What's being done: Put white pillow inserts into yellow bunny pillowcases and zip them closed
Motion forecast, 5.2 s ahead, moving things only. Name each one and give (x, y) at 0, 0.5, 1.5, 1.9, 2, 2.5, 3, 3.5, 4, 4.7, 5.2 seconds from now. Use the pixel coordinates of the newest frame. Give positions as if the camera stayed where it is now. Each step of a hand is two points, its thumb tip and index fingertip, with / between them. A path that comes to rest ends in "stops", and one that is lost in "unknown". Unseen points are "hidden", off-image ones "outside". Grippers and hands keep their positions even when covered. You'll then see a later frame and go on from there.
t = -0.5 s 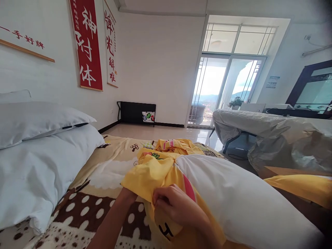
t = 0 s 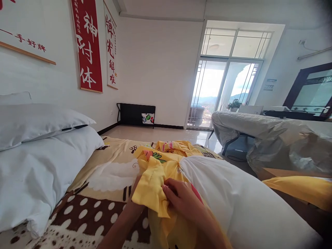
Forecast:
yellow bunny pillowcase: (165, 194) (167, 194) (162, 194) (161, 192) (162, 193) (167, 197) (167, 201) (166, 200) (166, 202) (164, 200) (166, 202)
right hand: (163, 182)/(168, 194) (171, 170)/(173, 178) (161, 180)/(156, 170) (169, 175)/(168, 182) (173, 174)/(174, 181) (178, 180)/(177, 185) (157, 184)/(164, 192) (161, 180)/(167, 196) (162, 172)/(166, 183) (158, 180)/(160, 185) (160, 176)/(162, 181)

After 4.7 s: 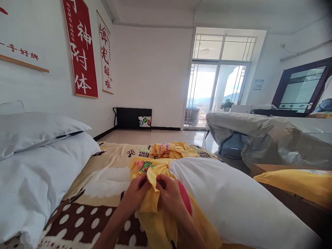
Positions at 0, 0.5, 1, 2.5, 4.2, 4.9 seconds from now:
yellow bunny pillowcase: (158, 201) (160, 202) (161, 205) (160, 190) (144, 205) (144, 204)
white pillow insert: (233, 199) (233, 199) (233, 199) (233, 199) (217, 210) (217, 208)
left hand: (157, 182)/(157, 179) (151, 190)/(150, 189) (154, 186)/(150, 190) (110, 163)/(110, 161) (98, 169)/(95, 168) (98, 169)/(95, 168)
right hand: (153, 182)/(155, 187) (154, 177)/(156, 183) (151, 186)/(153, 191) (153, 218)/(158, 227) (172, 237)/(168, 229) (176, 241)/(173, 230)

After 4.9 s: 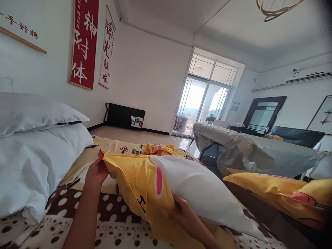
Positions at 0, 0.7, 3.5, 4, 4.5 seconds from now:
yellow bunny pillowcase: (145, 187) (145, 186) (148, 193) (145, 194) (134, 198)
white pillow insert: (200, 188) (200, 188) (195, 193) (199, 194) (187, 198)
left hand: (103, 157)/(103, 155) (103, 156)/(103, 156) (105, 172)/(105, 174) (112, 154)/(112, 154) (96, 160)/(93, 166)
right hand: (169, 212)/(166, 206) (169, 211)/(165, 204) (172, 162)/(173, 157) (179, 152)/(184, 158) (167, 171)/(167, 169)

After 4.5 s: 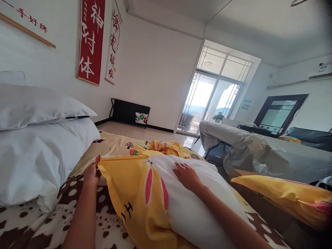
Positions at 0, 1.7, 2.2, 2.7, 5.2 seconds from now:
yellow bunny pillowcase: (140, 194) (142, 191) (137, 183) (149, 181) (145, 191)
white pillow insert: (195, 197) hidden (195, 194) (197, 190) (195, 196)
left hand: (103, 154)/(100, 160) (176, 198)/(176, 201) (170, 183)/(169, 186) (143, 165)/(141, 167) (119, 163)/(119, 160)

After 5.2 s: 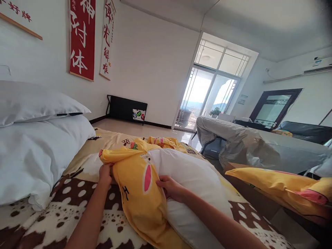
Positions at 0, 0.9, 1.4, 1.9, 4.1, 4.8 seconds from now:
yellow bunny pillowcase: (140, 187) (136, 180) (132, 182) (134, 152) (137, 165) (135, 161)
white pillow insert: (189, 190) (181, 184) (186, 185) (190, 174) (212, 190) (212, 194)
left hand: (115, 160)/(115, 157) (105, 158)/(102, 163) (109, 160)/(107, 159) (100, 155)/(97, 152) (187, 189)/(186, 197) (173, 183)/(177, 184)
right hand: (154, 184)/(152, 187) (173, 151)/(175, 147) (177, 145)/(178, 148) (192, 161)/(187, 154) (157, 183)/(153, 177) (166, 129)/(162, 125)

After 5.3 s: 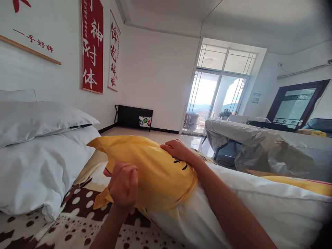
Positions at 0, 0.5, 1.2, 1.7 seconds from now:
yellow bunny pillowcase: (148, 172) (159, 172) (161, 167) (150, 172)
white pillow insert: (213, 207) (225, 204) (218, 199) (220, 200)
left hand: (134, 171)/(139, 171) (105, 152)/(114, 146) (127, 167)/(128, 168) (119, 165)/(119, 165)
right hand: (161, 145)/(172, 153) (196, 131)/(200, 144) (194, 135)/(196, 140) (132, 147)/(143, 130)

